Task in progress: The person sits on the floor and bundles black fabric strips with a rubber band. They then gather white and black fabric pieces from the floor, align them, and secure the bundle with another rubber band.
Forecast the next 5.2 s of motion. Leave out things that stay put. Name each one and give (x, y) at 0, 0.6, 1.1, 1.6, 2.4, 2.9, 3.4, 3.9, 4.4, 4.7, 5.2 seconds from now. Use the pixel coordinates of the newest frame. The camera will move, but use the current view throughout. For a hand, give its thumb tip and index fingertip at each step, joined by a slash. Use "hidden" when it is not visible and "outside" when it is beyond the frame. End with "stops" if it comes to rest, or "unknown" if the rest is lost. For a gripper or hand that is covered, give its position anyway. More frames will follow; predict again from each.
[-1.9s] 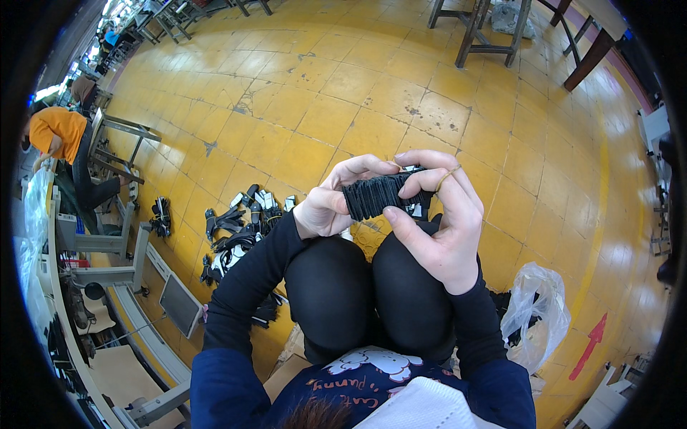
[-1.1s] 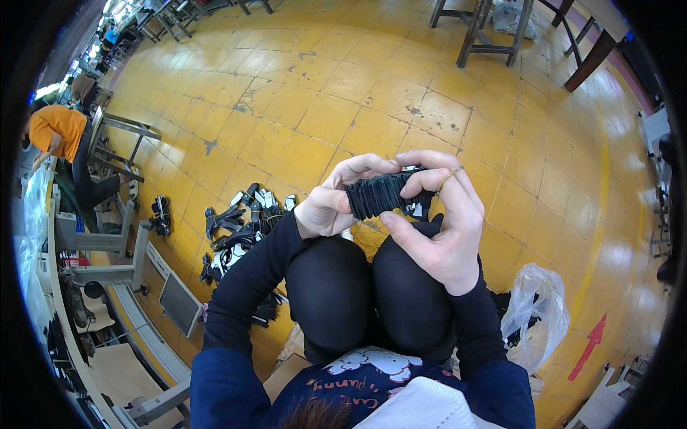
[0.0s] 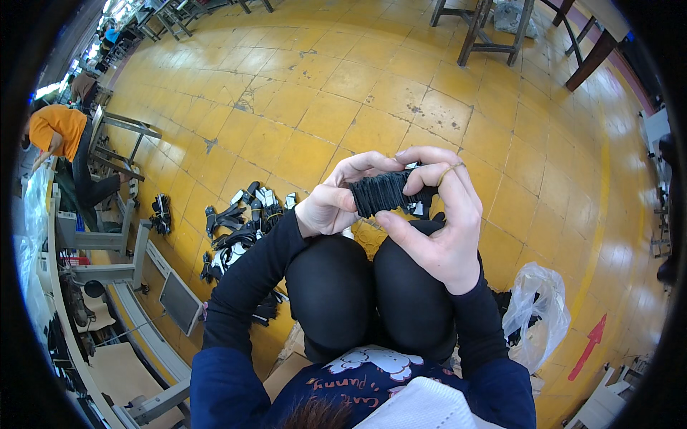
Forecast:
thick stack of small black fabric pieces: (382, 191) (380, 190) (392, 184) (392, 169) (397, 156) (365, 146) (366, 153) (381, 185) (379, 191) stops
thin stack of small black fabric pieces: hidden hidden hidden hidden (389, 191) (483, 163) (477, 238) (483, 231) stops
yellow rubber band: (449, 171) (447, 170) (456, 207) (459, 221) (455, 188) hidden hidden hidden hidden hidden hidden
left hand: (346, 205)/(393, 164) (346, 204)/(393, 160) (361, 216)/(387, 157) (382, 210)/(377, 145) (368, 186)/(377, 146) (329, 145)/(360, 133) (364, 159)/(361, 143) (382, 195)/(378, 173) (377, 203)/(375, 179) (376, 201)/(378, 181) (379, 206)/(380, 184)
right hand: (390, 210)/(415, 195) (385, 213)/(413, 193) (402, 205)/(415, 209) (405, 208)/(402, 196) (396, 200)/(408, 182) (492, 166)/(488, 160) (480, 236)/(481, 240) (435, 208)/(439, 200) (373, 196)/(385, 176) (377, 194)/(387, 177) (384, 197)/(395, 176)

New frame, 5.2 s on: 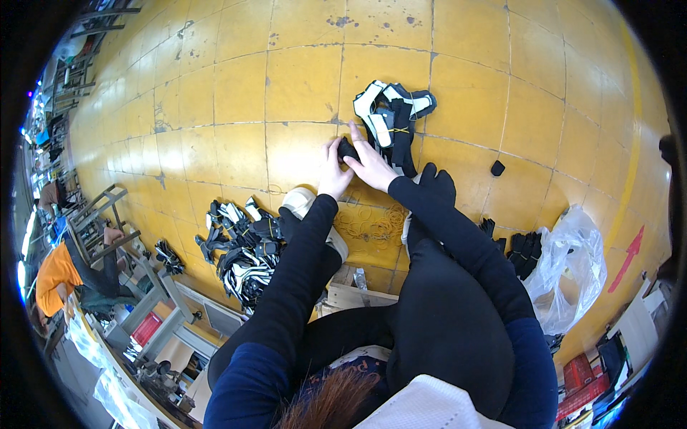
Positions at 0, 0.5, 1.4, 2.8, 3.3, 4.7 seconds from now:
right hand: (348, 158)/(353, 123) (350, 161)/(346, 130) (355, 174)/(337, 156) (366, 164)/(359, 132) (368, 163)/(358, 133) (369, 165)/(362, 152)

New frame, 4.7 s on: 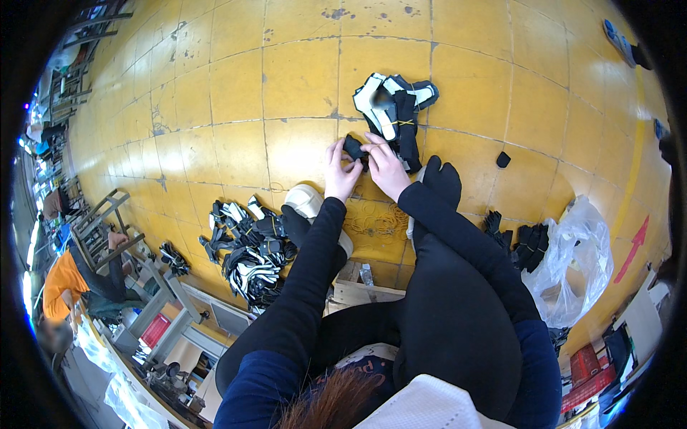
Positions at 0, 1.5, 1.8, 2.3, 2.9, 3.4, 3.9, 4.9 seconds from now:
thick stack of small black fabric pieces: (354, 148) (352, 148) (355, 148) (355, 146) (343, 132) (424, 150) (433, 175) (437, 158)
yellow rubber band: hidden hidden hidden hidden hidden (442, 144) (418, 166) (444, 130)
left hand: (359, 163)/(345, 139) (357, 161)/(343, 137) (359, 162)/(344, 137) (363, 158)/(351, 135) (354, 141)/(339, 126) (403, 149)/(420, 142) (429, 165)/(435, 157) (420, 166)/(430, 137)
right hand: (371, 159)/(363, 147) (365, 157)/(365, 150) (367, 158)/(365, 149) (372, 165)/(359, 143) (384, 179)/(359, 165) (431, 176)/(408, 130) (419, 198)/(401, 168) (454, 171)/(434, 107)

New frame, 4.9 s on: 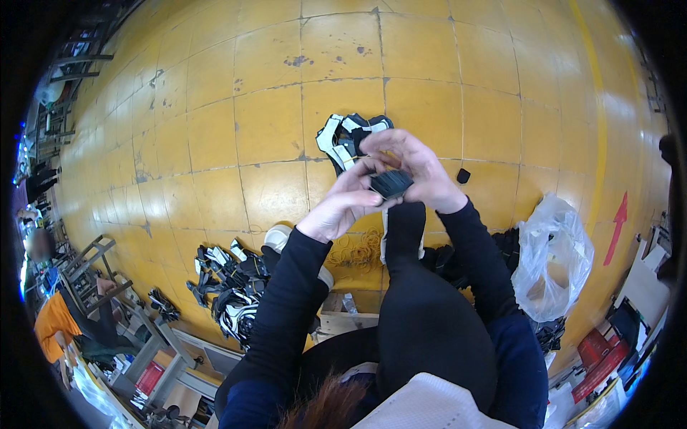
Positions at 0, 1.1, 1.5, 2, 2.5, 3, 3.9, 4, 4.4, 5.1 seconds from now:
thick stack of small black fabric pieces: (391, 184) (389, 198) (329, 146) (359, 167) (367, 183) (366, 164) (382, 187) (391, 189) (393, 187) (369, 173)
yellow rubber band: (389, 159) (368, 161) (362, 161) (359, 170) (366, 166) (373, 163) (388, 184) (380, 189) (377, 183) (370, 173)
left hand: (374, 194)/(383, 167) (380, 196)/(378, 170) (315, 151)/(327, 149) (338, 171)/(362, 167) (384, 186)/(380, 174) (347, 165)/(362, 165) (370, 189)/(379, 177) (379, 197)/(382, 186) (382, 199)/(383, 187) (378, 191)/(365, 155)
right hand: (402, 192)/(378, 141) (369, 232)/(353, 187) (429, 173)/(428, 195) (399, 159)/(387, 134) (381, 213)/(377, 210) (404, 159)/(403, 166) (386, 202)/(370, 167) (378, 206)/(374, 196) (379, 202)/(389, 194) (383, 187)/(375, 153)

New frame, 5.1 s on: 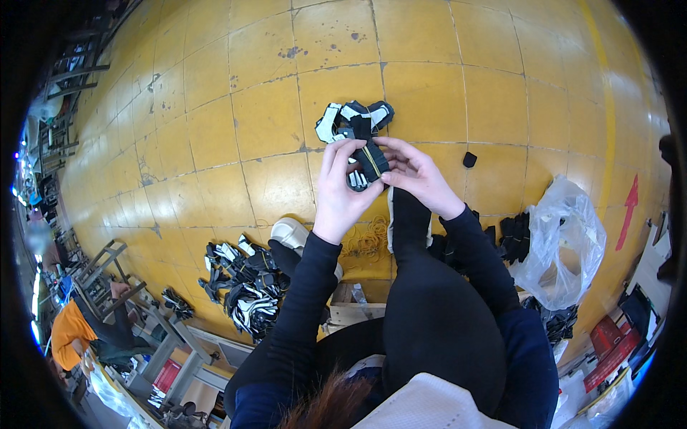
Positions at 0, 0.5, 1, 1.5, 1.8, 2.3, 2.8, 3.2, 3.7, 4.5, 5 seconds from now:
thick stack of small black fabric pieces: (370, 161) (370, 165) (381, 141) (370, 135) (374, 131) (370, 141) (370, 135) (366, 136) (368, 141) stops
yellow rubber band: (371, 161) (371, 165) (381, 141) (377, 140) (375, 140) (372, 139) (367, 138) (363, 138) (368, 139) stops
L-shaped white and black fabric bundle: (327, 127) (327, 127) (327, 127) (329, 131) (326, 131) (321, 142) (323, 141) (326, 140) (319, 148) (288, 145) (312, 151)
Y-shaped black and white fabric bundle: (364, 120) (364, 120) (364, 120) (364, 120) (355, 144) (360, 148) (365, 148) stops
left hand: (381, 179)/(365, 143) (379, 179)/(366, 144) (338, 154)/(324, 150) (349, 139)/(346, 142) (366, 142)/(358, 133) (337, 142)/(337, 136) (344, 143)/(333, 133) (353, 147)/(348, 138) (337, 153)/(334, 145) (301, 165)/(289, 147) (324, 157)/(324, 158)
right hand: (385, 175)/(376, 140) (381, 166)/(372, 140) (384, 143)/(385, 125) (365, 148)/(381, 125) (372, 138)/(378, 126) (378, 136)/(384, 131) (373, 139)/(381, 133) (370, 140)/(376, 131) (373, 142)/(378, 136) stops

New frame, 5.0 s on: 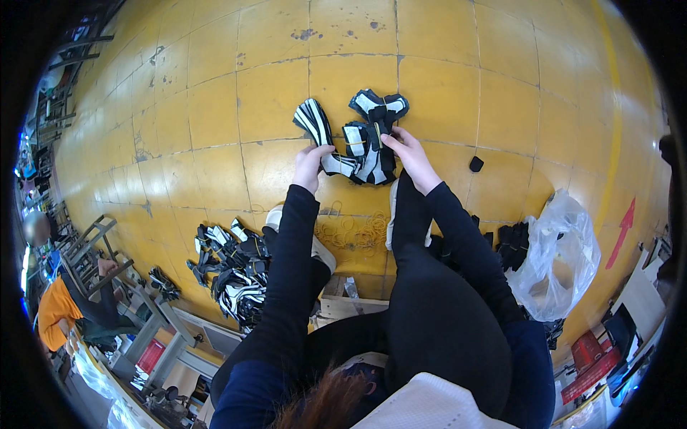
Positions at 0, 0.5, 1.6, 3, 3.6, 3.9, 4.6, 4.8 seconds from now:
thick stack of small black fabric pieces: (378, 133) (378, 134) (386, 138) (246, 176) (197, 168) (218, 179) (298, 182) (314, 181)
L-shaped white and black fabric bundle: (323, 142) (355, 139) (357, 144) (269, 155) (230, 185) (247, 168) (332, 180) (349, 181)
Y-shaped black and white fabric bundle: (376, 139) (380, 132) (386, 131) (295, 161) (241, 167) (268, 166) (351, 177) (367, 174)
yellow rubber band: hidden hidden hidden hidden hidden (350, 225) (367, 167) hidden
left hand: (328, 146)/(327, 147) (363, 148)/(349, 137) (375, 146)/(369, 131) (263, 160)/(288, 136) (218, 167)/(235, 136) (232, 163)/(261, 139) (325, 163)/(334, 125) (309, 163)/(333, 136)
right hand: (384, 135)/(386, 130) (385, 135)/(387, 129) (382, 150)/(389, 125) (360, 158)/(358, 152) (358, 233)/(362, 230) (357, 227)/(353, 224) (380, 159)/(373, 170) (388, 155)/(379, 165)

